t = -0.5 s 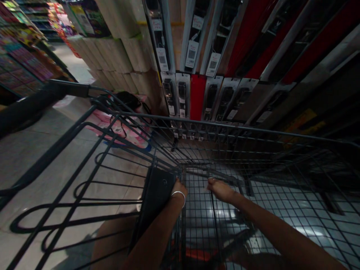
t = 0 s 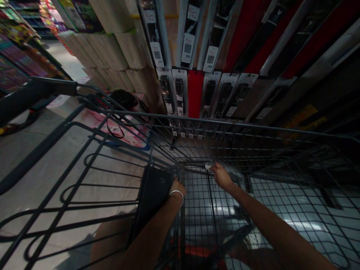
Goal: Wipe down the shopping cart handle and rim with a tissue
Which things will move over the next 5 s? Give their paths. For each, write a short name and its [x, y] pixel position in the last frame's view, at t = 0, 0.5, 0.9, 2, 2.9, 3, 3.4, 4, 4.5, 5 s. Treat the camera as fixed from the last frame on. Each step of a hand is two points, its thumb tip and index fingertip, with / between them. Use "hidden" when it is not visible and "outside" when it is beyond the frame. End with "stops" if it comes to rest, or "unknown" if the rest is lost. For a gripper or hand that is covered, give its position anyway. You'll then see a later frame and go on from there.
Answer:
small white tissue: [209, 167] [213, 185] [212, 167] [219, 167] [222, 166] [222, 165] [227, 182] [237, 174] [235, 178] [228, 168]
right hand: [217, 173]/[209, 171] [222, 188]/[213, 189] [221, 172]/[214, 169] [226, 173]/[218, 171] [230, 170]/[223, 167] [230, 171]/[223, 170] [235, 186]/[227, 188] [239, 174]/[236, 173] [237, 180]/[234, 179] [234, 169]/[229, 167]

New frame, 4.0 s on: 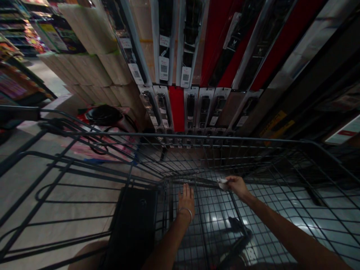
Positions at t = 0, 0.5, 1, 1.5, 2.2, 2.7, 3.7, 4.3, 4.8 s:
small white tissue: [223, 183] [222, 188] [215, 177] [218, 186] [221, 182] [227, 182] [230, 198] [225, 184] [228, 175]
right hand: [225, 183]/[222, 183] [223, 190]/[221, 189] [220, 178]/[215, 177] [224, 195]/[219, 194] [225, 184]/[220, 182] [229, 178]/[231, 184] [237, 198]/[230, 200] [231, 186]/[227, 186] [234, 178]/[228, 178]

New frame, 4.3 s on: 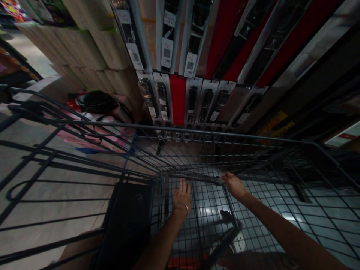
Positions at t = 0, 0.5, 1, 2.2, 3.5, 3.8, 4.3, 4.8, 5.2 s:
small white tissue: [222, 179] [226, 171] [228, 180] [233, 176] [234, 178] [219, 179] [204, 185] [201, 186] [197, 187]
left hand: [186, 197]/[189, 184] [186, 196]/[189, 185] [187, 196]/[189, 184] [187, 197]/[189, 184] [187, 196]/[190, 184] [187, 195]/[190, 183] [186, 194]/[189, 181] [190, 211]/[188, 194] [194, 217]/[188, 196]
right hand: [228, 182]/[223, 182] [232, 174]/[225, 174] [235, 183]/[229, 182] [239, 182]/[233, 181] [238, 182]/[234, 182] [225, 181]/[221, 181] [207, 186]/[204, 187] unknown

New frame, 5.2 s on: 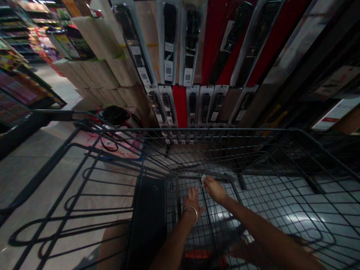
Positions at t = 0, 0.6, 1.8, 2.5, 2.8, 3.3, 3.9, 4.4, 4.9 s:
small white tissue: [204, 179] [198, 190] [202, 193] [198, 178] [198, 190] [190, 181] [190, 196] [192, 200] [194, 187]
left hand: [204, 205]/[197, 188] [204, 206]/[196, 190] [192, 201]/[194, 191] [186, 201]/[186, 190] stops
right hand: [207, 185]/[203, 184] [201, 193]/[197, 191] [203, 195]/[201, 193] [204, 183]/[200, 184] [201, 196]/[197, 195] [195, 186]/[191, 186] [196, 200]/[190, 200] [195, 203]/[192, 205] [197, 191]/[192, 190]

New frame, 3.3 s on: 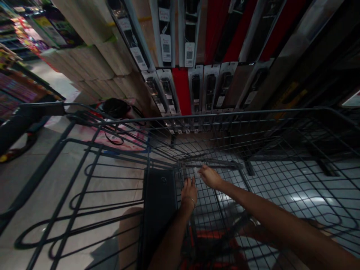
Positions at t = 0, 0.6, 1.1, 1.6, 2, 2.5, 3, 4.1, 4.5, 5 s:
small white tissue: [197, 170] [199, 184] [201, 188] [202, 175] [203, 187] [207, 169] [211, 184] [211, 177] [210, 162] [214, 169]
right hand: [203, 175]/[199, 175] [204, 188]/[199, 188] [204, 190]/[201, 192] [206, 179]/[200, 178] [209, 191]/[204, 191] [210, 173]/[208, 174] [215, 190]/[211, 188] [216, 180]/[212, 179] [216, 162]/[214, 164] [220, 173]/[215, 172]

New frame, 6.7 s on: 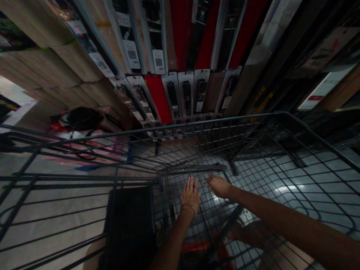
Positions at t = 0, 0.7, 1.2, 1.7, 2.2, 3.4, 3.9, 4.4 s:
small white tissue: [208, 181] [206, 166] [216, 175] [215, 167] [225, 186] [230, 165] [233, 172] [233, 188]
left hand: [197, 193]/[197, 180] [198, 193]/[197, 179] [198, 193]/[197, 179] [198, 192]/[197, 180] [205, 197]/[201, 182] [217, 201]/[215, 191] [217, 205]/[217, 192] [217, 205]/[218, 193]
right hand: [212, 187]/[208, 185] [209, 172]/[208, 168] [220, 177]/[216, 176] [221, 170]/[215, 168] [232, 193]/[226, 192] [237, 171]/[232, 169] [239, 180]/[233, 178] [237, 192]/[233, 188]

